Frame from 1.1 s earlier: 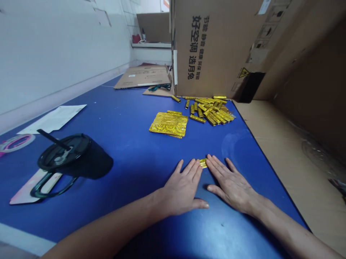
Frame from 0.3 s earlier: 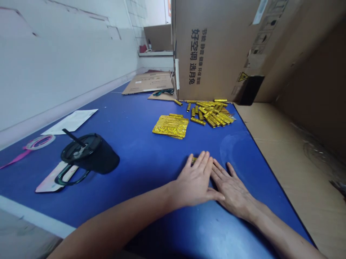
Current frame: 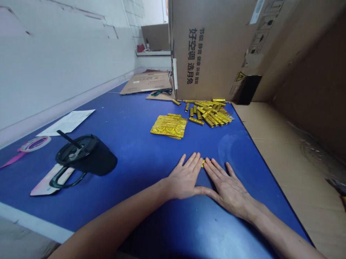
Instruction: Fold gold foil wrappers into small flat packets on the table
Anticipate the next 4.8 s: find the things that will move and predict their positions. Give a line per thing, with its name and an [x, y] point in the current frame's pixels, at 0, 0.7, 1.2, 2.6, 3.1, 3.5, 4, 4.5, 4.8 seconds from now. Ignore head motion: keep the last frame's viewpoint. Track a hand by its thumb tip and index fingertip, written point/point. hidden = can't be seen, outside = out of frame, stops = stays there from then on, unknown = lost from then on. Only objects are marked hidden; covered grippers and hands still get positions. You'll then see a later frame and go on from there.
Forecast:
left hand: [211, 191]/[204, 159] [207, 210]/[200, 169] [205, 207]/[200, 168] [209, 202]/[206, 165] [208, 201]/[205, 166] [207, 197]/[206, 165] [202, 179]/[206, 165] [198, 170]/[196, 169] [197, 168]/[193, 169]
right hand: [205, 188]/[203, 164] [205, 175]/[208, 155] [204, 183]/[202, 161] [206, 185]/[204, 163] [211, 183]/[210, 163] [211, 175]/[206, 166] [209, 166]/[206, 165] [209, 163]/[210, 168] [209, 163]/[209, 168]

